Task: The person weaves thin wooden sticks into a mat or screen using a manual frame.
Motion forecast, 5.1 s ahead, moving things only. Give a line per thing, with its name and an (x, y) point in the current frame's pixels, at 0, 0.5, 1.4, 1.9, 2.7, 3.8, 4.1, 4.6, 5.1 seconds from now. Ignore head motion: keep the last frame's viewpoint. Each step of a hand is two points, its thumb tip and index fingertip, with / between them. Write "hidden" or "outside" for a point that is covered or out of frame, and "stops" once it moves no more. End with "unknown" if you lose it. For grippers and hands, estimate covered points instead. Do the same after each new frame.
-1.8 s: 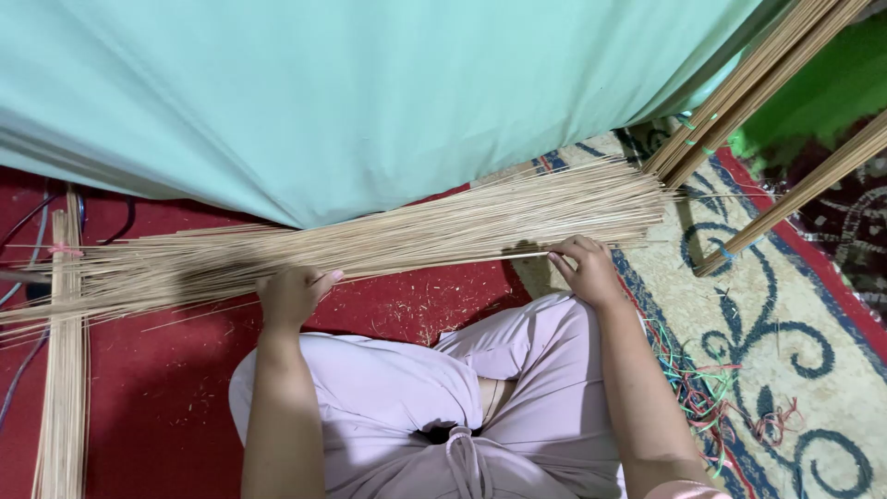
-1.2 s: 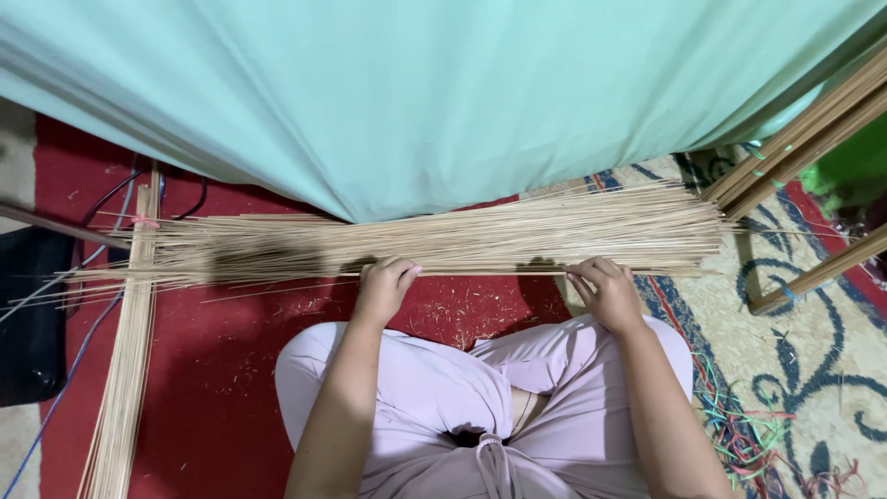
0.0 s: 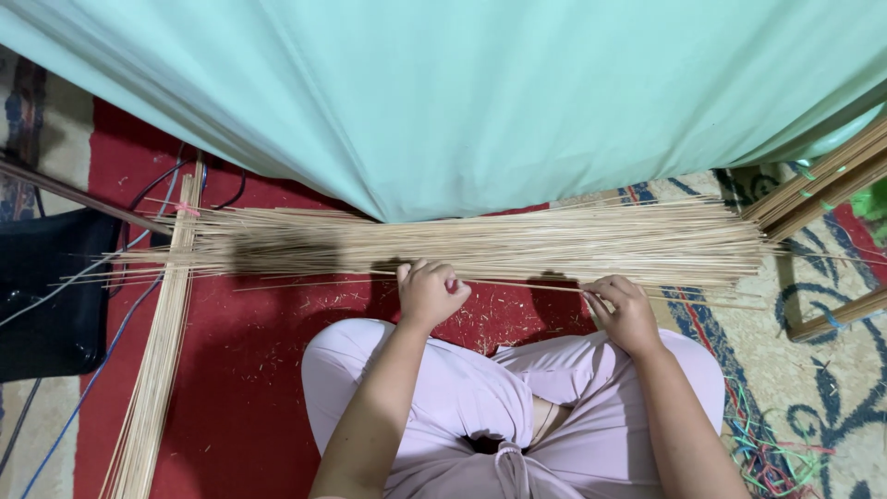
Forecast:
left hand: (461, 286)/(449, 290) (457, 285)/(453, 285) (464, 286)/(457, 285) (468, 282)/(459, 281) (465, 282)/(466, 278) (474, 284)/(457, 286) (473, 284)/(455, 288) stops

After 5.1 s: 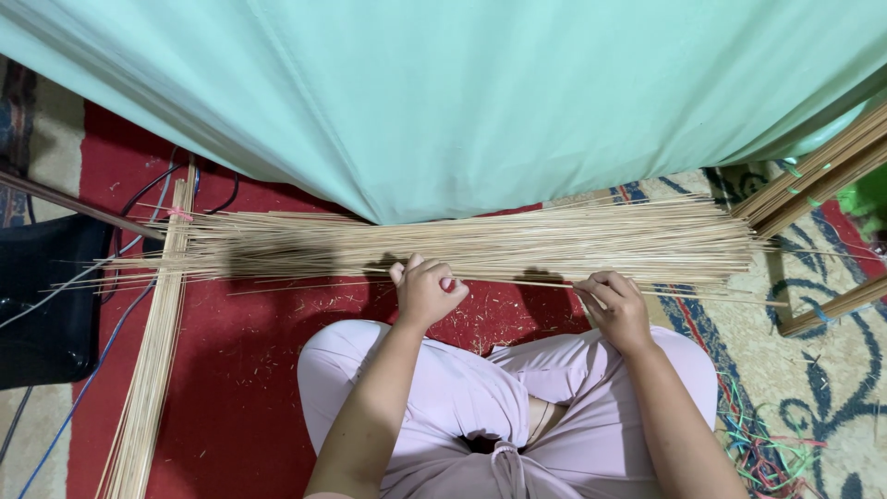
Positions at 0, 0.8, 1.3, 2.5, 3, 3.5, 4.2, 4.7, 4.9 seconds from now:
thin wooden stick: (485, 279) (484, 279) (484, 277) (478, 270) (479, 271) (472, 276) (474, 269) (466, 263) (484, 275)
left hand: (457, 285)/(443, 290) (459, 285)/(443, 289) (445, 275)/(448, 274) (429, 265)/(427, 267) (424, 273)/(409, 272) (416, 274)/(404, 288) (435, 268)/(427, 268) (433, 260)/(425, 257) (458, 271)/(451, 271)
right hand: (579, 289)/(577, 287) (578, 292)/(575, 289) (583, 287)/(583, 284) (597, 284)/(592, 280) (611, 279)/(612, 277) (609, 288)/(611, 284) (607, 277)/(606, 274) (606, 281)/(605, 276) (580, 291)/(578, 283)

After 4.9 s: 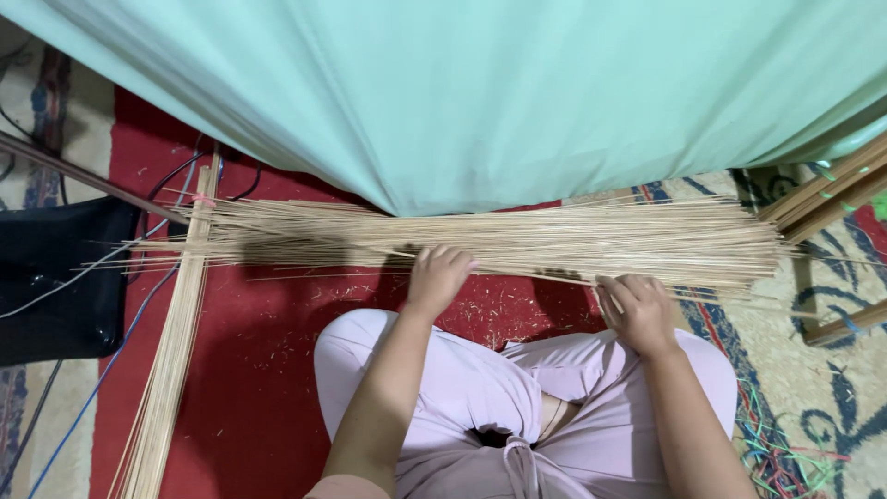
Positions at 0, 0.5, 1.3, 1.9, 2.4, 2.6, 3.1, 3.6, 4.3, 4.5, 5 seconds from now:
thin wooden stick: (503, 270) (509, 269) (494, 267) (529, 275) (515, 263) (519, 266) (495, 273) (509, 275) (512, 288) (516, 300) (524, 286)
left hand: (477, 265)/(471, 264) (479, 268)/(473, 267) (454, 258)/(446, 262) (470, 266)/(461, 270) (443, 252)/(432, 262) (452, 264)/(442, 267) (390, 265)/(378, 278) (414, 269)/(403, 269) (355, 254)/(352, 283) (390, 261)/(379, 285) (441, 278)/(434, 277)
right hand: (600, 290)/(599, 282) (606, 286)/(604, 280) (613, 286)/(611, 280) (602, 287)/(600, 282) (624, 280)/(624, 276) (631, 280)/(633, 276) (687, 298)/(692, 291) (706, 307)/(702, 301) (752, 326)/(737, 319) (737, 331)/(734, 334) (618, 306)/(620, 301)

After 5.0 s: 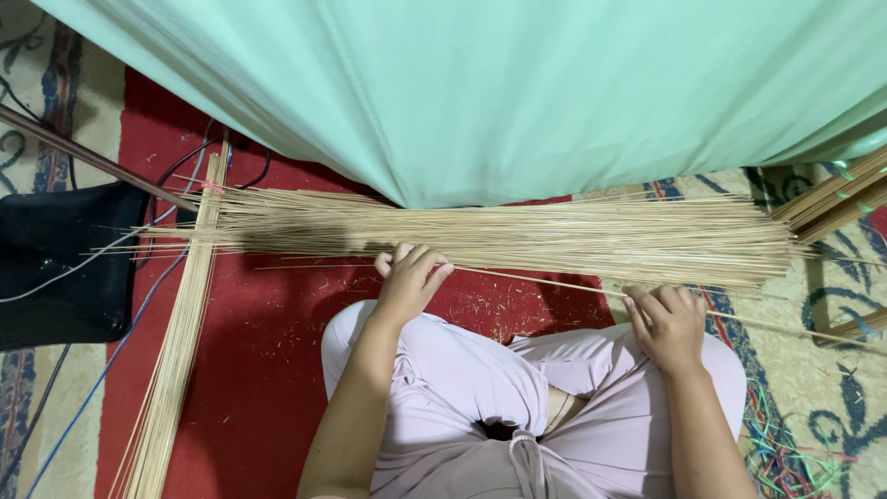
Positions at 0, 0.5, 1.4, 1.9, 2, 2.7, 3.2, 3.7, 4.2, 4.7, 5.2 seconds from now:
thin wooden stick: (534, 280) (537, 282) (536, 278) (550, 290) (548, 283) (521, 266) (504, 263) (505, 277) (503, 268) (507, 266) (494, 267)
left hand: (450, 270)/(444, 269) (456, 270)/(450, 268) (458, 268)/(452, 267) (471, 282)/(455, 279) (461, 279)/(443, 278) (459, 267)/(440, 270) (456, 265)/(448, 262) (480, 279)/(469, 278) (455, 258)/(429, 278) (474, 268)/(461, 270) (478, 269)/(472, 264)
right hand: (628, 302)/(630, 297) (630, 303)/(630, 295) (630, 301)/(630, 294) (568, 297)/(566, 290) (597, 293)/(596, 286) (614, 277)/(616, 272) (594, 275)/(593, 270) (594, 289)/(596, 284) (613, 285)/(620, 280) stops

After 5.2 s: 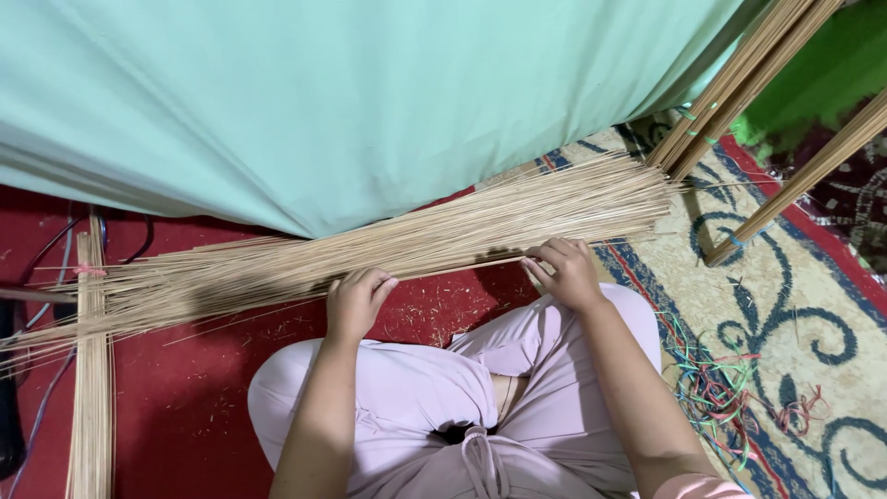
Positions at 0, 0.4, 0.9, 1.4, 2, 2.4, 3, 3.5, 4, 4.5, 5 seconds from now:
thin wooden stick: (409, 277) (401, 278) (411, 283) (410, 284) (407, 286) (409, 286) (405, 289) (406, 288) (400, 295) (401, 302) (404, 305)
left hand: (394, 283)/(388, 280) (403, 285)/(403, 278) (410, 291)/(403, 285) (410, 290)/(395, 295) (403, 289)/(399, 290) (403, 290)/(399, 291) (403, 292)/(400, 294) (398, 295)/(397, 293) (397, 298)/(399, 298) (384, 312)/(386, 313) (390, 287)/(389, 284)
right hand: (525, 261)/(526, 255) (530, 254)/(528, 252) (509, 278)/(504, 272) (511, 280)/(506, 276) (513, 279)/(507, 274) (511, 280)/(506, 276) (509, 278)/(507, 272) (512, 279)/(509, 273) (526, 280)/(522, 274) (550, 272)/(548, 274) (524, 264)/(519, 260)

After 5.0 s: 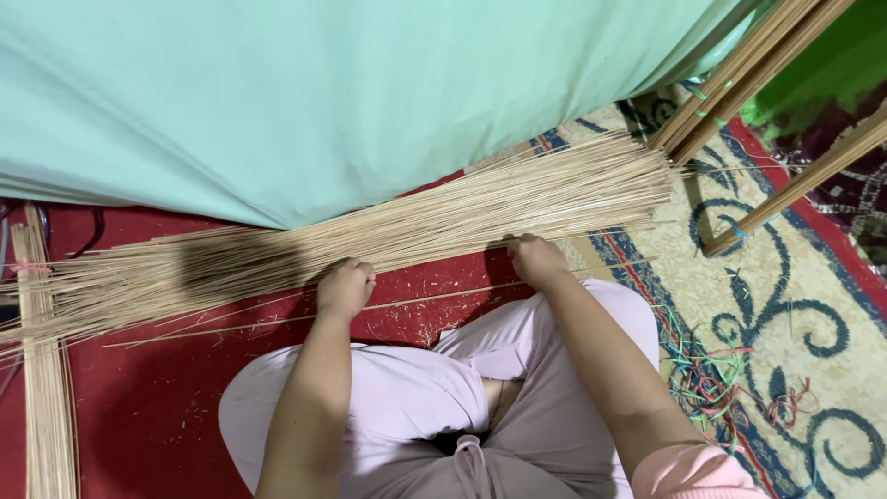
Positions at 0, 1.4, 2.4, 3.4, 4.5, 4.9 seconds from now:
thin wooden stick: hidden (419, 265) (399, 267) (401, 272) (396, 276) (398, 283)
left hand: (373, 285)/(371, 281) (401, 277)/(400, 272) (354, 276)/(355, 275) (371, 286)/(362, 276) (381, 282)/(378, 279) (395, 289)/(394, 284)
right hand: (517, 259)/(511, 253) (476, 260)/(470, 254) (520, 258)/(521, 250) (538, 251)/(535, 246) (509, 264)/(505, 262) (501, 274)/(497, 270)

